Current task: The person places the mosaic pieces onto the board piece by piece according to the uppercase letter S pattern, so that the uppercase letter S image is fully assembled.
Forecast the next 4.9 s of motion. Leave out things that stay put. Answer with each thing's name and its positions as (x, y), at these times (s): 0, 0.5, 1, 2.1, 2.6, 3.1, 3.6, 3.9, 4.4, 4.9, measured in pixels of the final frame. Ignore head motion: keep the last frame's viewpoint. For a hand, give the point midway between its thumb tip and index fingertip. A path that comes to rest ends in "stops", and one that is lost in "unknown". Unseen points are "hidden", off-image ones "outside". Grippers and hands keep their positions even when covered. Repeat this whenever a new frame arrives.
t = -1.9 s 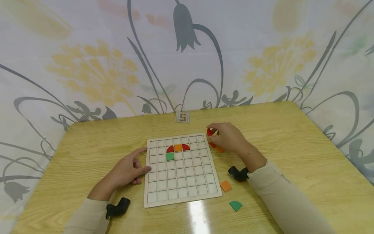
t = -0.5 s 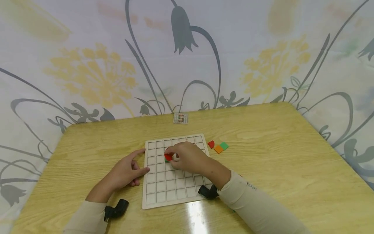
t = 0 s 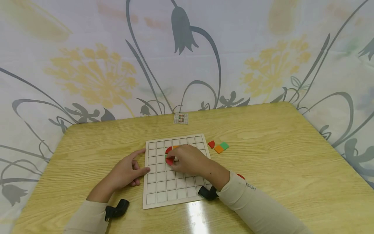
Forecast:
right hand: (171, 163) (174, 166) (171, 166) (171, 166) (171, 166) (178, 161) (202, 152) (212, 149) (218, 149) (219, 150)

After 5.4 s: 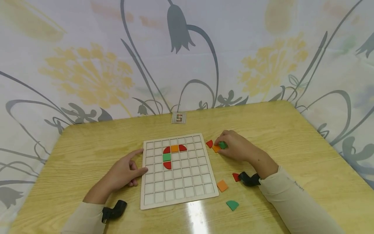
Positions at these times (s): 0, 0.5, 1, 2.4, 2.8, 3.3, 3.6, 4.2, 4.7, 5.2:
orange square mosaic piece: (216, 149) (216, 148) (209, 144) (180, 156) (180, 162) (179, 163) stops
right hand: (217, 149) (217, 149) (210, 146) (182, 158) (182, 164) stops

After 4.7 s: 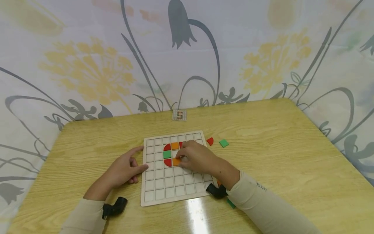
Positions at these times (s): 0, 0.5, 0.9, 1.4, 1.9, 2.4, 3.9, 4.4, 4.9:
right hand: (179, 162) (179, 162) (179, 162) (185, 155) (203, 144) (212, 140) (211, 144) stops

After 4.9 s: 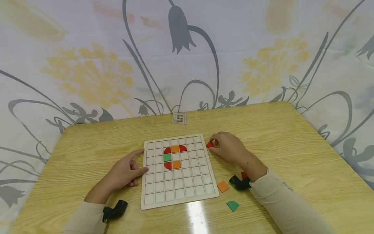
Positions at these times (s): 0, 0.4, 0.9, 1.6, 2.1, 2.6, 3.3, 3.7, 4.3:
red quarter-circle mosaic piece: (210, 144) (209, 141) (205, 140) (188, 145) (184, 154) (186, 159) (186, 161) stops
right hand: (211, 145) (209, 142) (205, 142) (190, 146) (184, 156) (186, 160) (186, 162) stops

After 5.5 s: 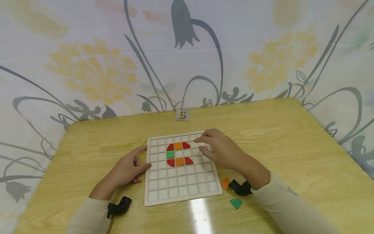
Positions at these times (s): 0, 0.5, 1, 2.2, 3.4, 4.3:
green square mosaic piece: (228, 143) (228, 143) (226, 142) (227, 145) (223, 145) (213, 146)
right hand: (199, 146) (218, 138) (224, 142) (225, 145) (221, 146) (212, 147)

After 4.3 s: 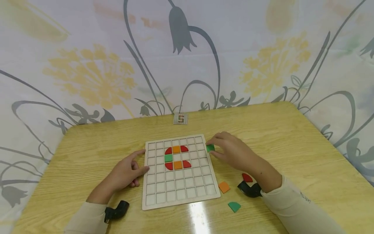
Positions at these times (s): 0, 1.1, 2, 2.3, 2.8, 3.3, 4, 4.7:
green square mosaic piece: (210, 148) (191, 162) (191, 173) (191, 173) (190, 173) stops
right hand: (209, 150) (190, 164) (192, 174) (193, 172) (191, 173) (191, 173) (190, 173) (193, 168)

